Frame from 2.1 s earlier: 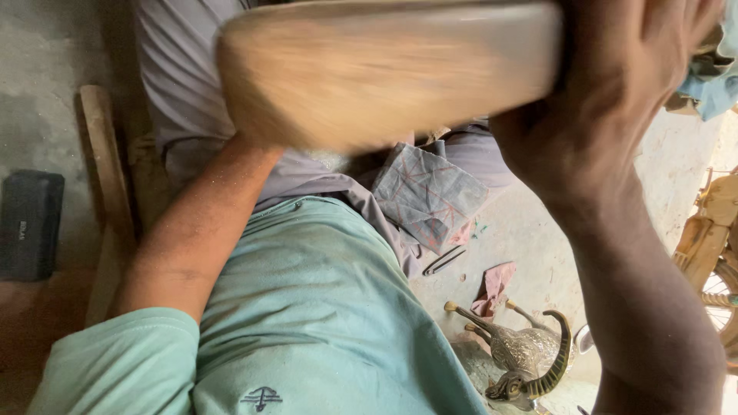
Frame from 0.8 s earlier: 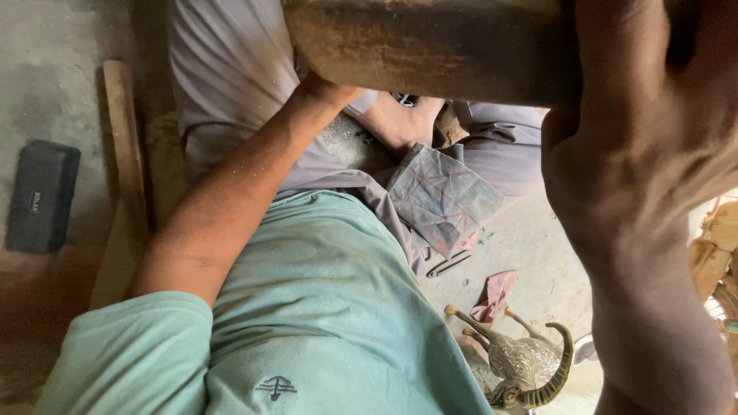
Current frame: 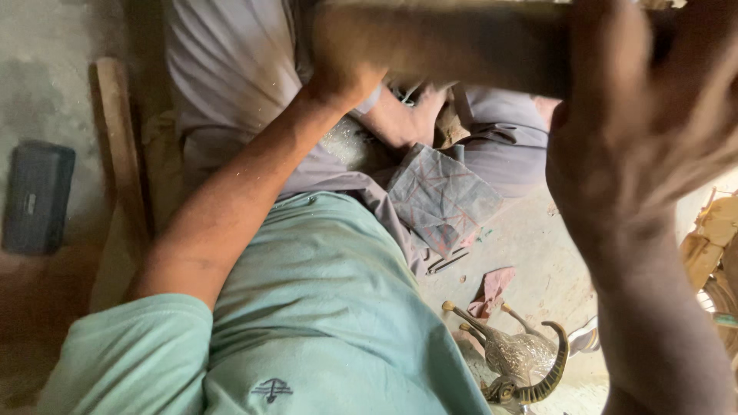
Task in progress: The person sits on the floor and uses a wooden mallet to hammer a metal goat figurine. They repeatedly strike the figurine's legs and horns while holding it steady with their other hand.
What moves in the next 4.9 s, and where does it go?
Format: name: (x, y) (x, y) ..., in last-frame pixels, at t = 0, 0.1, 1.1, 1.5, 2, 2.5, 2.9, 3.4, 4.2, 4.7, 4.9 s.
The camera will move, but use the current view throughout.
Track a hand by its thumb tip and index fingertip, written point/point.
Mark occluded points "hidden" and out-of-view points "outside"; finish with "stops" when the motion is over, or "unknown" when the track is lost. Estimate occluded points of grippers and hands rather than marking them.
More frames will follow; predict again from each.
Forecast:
wooden mallet stick: (553, 48) (585, 45) hidden hidden hidden hidden hidden (606, 211) outside outside outside
small metal chisel: hidden (371, 34) (279, 103) (389, 119) (355, 164) (310, 35) outside outside outside outside outside
engraved brass goat figurine: hidden hidden outside outside outside (380, 11) stops
left hand: (395, 10)/(390, 3) (383, 7)/(376, 1) (306, 125)/(293, 110) (398, 145)/(396, 118) (360, 156)/(359, 155) (334, 74)/(328, 47) outside outside outside outside outside
right hand: (636, 47)/(603, 9) (650, 76)/(628, 36) (651, 120)/(704, 91) outside outside (620, 175)/(626, 177) (421, 276)/(443, 273) (545, 225)/(585, 229) outside outside outside

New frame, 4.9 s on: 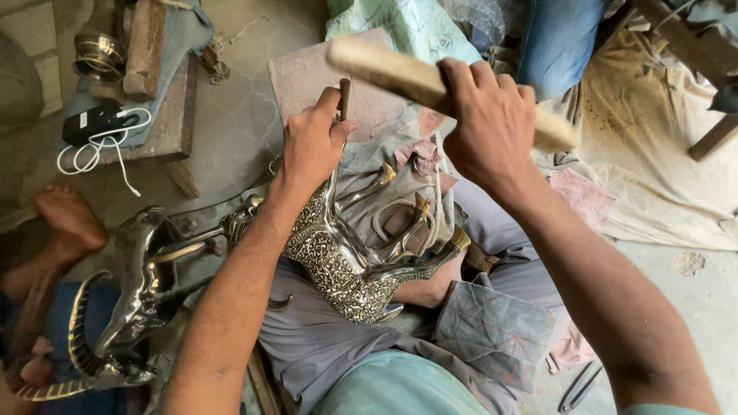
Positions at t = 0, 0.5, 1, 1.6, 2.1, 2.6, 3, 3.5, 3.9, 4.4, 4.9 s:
wooden mallet stick: (452, 92) (449, 82) (457, 111) (443, 103) (463, 118) (457, 100) (456, 103) (458, 114) (456, 111) (443, 102) (457, 125)
small metal chisel: (344, 100) (346, 102) (348, 109) (350, 111) (358, 114) (353, 112) (353, 114) (353, 119) (350, 120) (349, 122) (347, 126)
left hand: (356, 124)/(338, 99) (356, 125)/(342, 100) (354, 129)/(344, 103) (357, 133)/(345, 107) (361, 134)/(350, 110) (361, 135)/(348, 112) (361, 137)/(348, 113) (360, 141)/(348, 118) (358, 142)/(344, 118) (357, 144)/(343, 120) (355, 147)/(339, 126)
right hand: (468, 112)/(452, 66) (465, 121)/(449, 65) (469, 129)/(451, 80) (467, 133)/(451, 82) (472, 135)/(461, 82) (469, 134)/(461, 80) (472, 138)/(462, 90) (471, 130)/(459, 95) (470, 134)/(458, 94) (457, 138)/(451, 92) (460, 141)/(451, 99)

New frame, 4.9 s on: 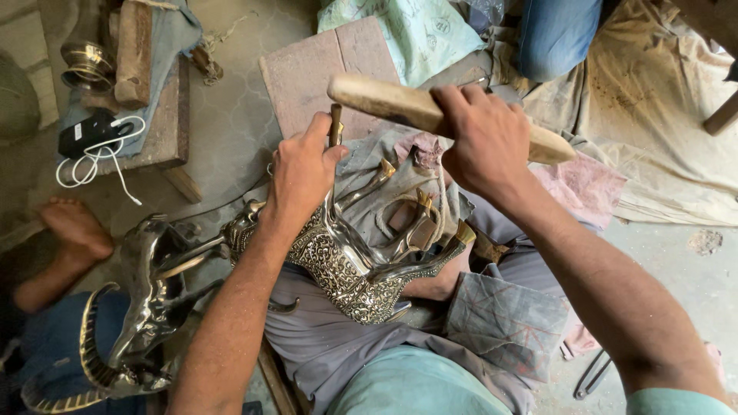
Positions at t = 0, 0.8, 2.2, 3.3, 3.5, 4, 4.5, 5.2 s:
wooden mallet stick: (450, 118) (449, 113) (459, 117) (451, 120) (439, 105) (451, 116) (448, 111) (441, 120)
small metal chisel: (336, 127) (335, 131) (332, 142) (331, 143) (327, 141) (332, 146) stops
left hand: (346, 148)/(327, 127) (346, 152)/(327, 131) (344, 155)/(326, 138) (344, 158)/(324, 145) (344, 158)/(324, 144) (342, 162)/(324, 146) (343, 165)/(326, 146) (342, 171)/(326, 152)
right hand: (454, 133)/(442, 90) (452, 125)/(438, 85) (455, 121)/(433, 92) (446, 116)/(425, 92) (443, 113)/(423, 91) (449, 122)/(428, 91) (450, 124)/(429, 89) (443, 129)/(423, 92)

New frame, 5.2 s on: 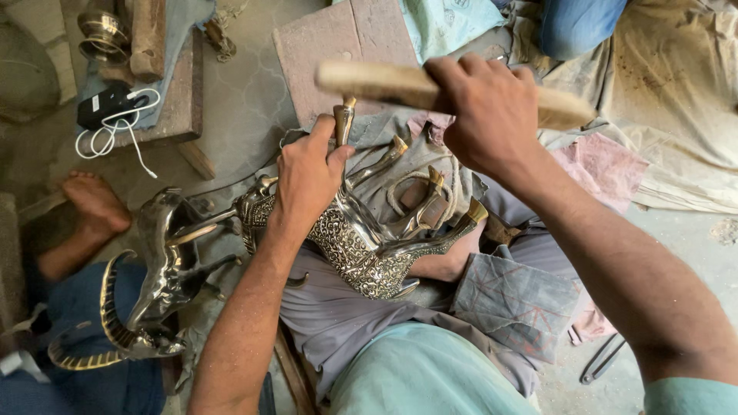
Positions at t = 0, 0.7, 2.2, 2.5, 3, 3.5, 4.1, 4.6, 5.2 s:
wooden mallet stick: (454, 95) (461, 102) (458, 104) (432, 93) (425, 93) (453, 111) (450, 109) (547, 200) (472, 127)
small metal chisel: (341, 127) (342, 132) (338, 138) (335, 138) (335, 141) (336, 142) (342, 151) (300, 163) (342, 158)
left hand: (351, 147)/(335, 127) (349, 149)/(332, 132) (347, 156)/(329, 143) (348, 157)/(329, 140) (349, 158)/(329, 138) (348, 159)/(328, 144) (353, 165)/(337, 152) (319, 173)/(298, 146) (353, 170)/(343, 148)
right hand: (456, 105)/(437, 65) (462, 110)/(441, 69) (456, 113)/(439, 75) (449, 121)/(433, 80) (448, 121)/(430, 74) (455, 124)/(429, 83) (457, 133)/(446, 100) (518, 214)/(546, 203) (481, 180)/(484, 129)

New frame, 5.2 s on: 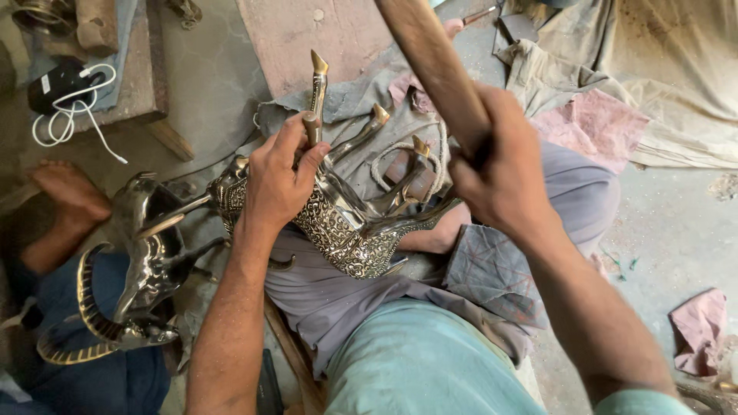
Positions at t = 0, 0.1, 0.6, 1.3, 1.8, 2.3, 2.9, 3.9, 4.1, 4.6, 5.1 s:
wooden mallet stick: (452, 92) (437, 120) (414, 91) (425, 99) (422, 91) (401, 80) (390, 82) (334, 69) (345, 61) (380, 80) (326, 81)
small metal chisel: (312, 131) (315, 136) (308, 132) (308, 137) (303, 138) (308, 144) (305, 143) (292, 136) (284, 139) (255, 177) (281, 153)
left hand: (326, 144)/(313, 120) (328, 143)/(314, 124) (324, 144)/(311, 124) (323, 146)/(310, 130) (319, 146)/(307, 138) (322, 152)/(306, 144) (323, 154)/(309, 153) (308, 149)/(297, 148) (304, 146)/(291, 150) (276, 177)/(257, 166) (299, 154)/(283, 151)
right hand: (463, 151)/(465, 94) (456, 133)/(441, 88) (451, 120)/(434, 80) (451, 117)/(433, 81) (447, 106)/(424, 69) (425, 103)/(411, 79) (432, 98)/(413, 73) (383, 76)/(335, 51) (374, 78)/(336, 52) (426, 108)/(389, 51) (381, 99)/(318, 55)

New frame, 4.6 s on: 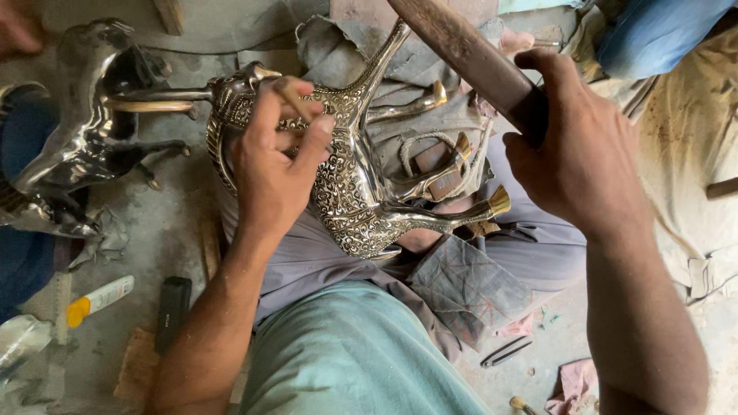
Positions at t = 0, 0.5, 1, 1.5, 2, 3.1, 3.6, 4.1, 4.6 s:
wooden mallet stick: (496, 81) (466, 52) (492, 49) (462, 24) (510, 31) (449, 13) outside (527, 13) (458, 12)
small metal chisel: (300, 106) (340, 96) (337, 93) (335, 89) (329, 92) (327, 92) (326, 96) (329, 101) (330, 104)
left hand: (325, 119)/(306, 94) (361, 107)/(341, 94) (360, 109)/(340, 90) (358, 106)/(339, 96) (355, 104)/(337, 100) (353, 108)/(332, 101) (353, 112)/(332, 110) (354, 114)/(332, 110) (353, 120)/(334, 116)
right hand: (521, 135)/(528, 59) (501, 103)/(490, 21) (505, 66)/(474, 4) (511, 53)/outside (495, 46)/outside (485, 32)/outside (482, 30)/outside (481, 21)/outside (480, 34)/outside

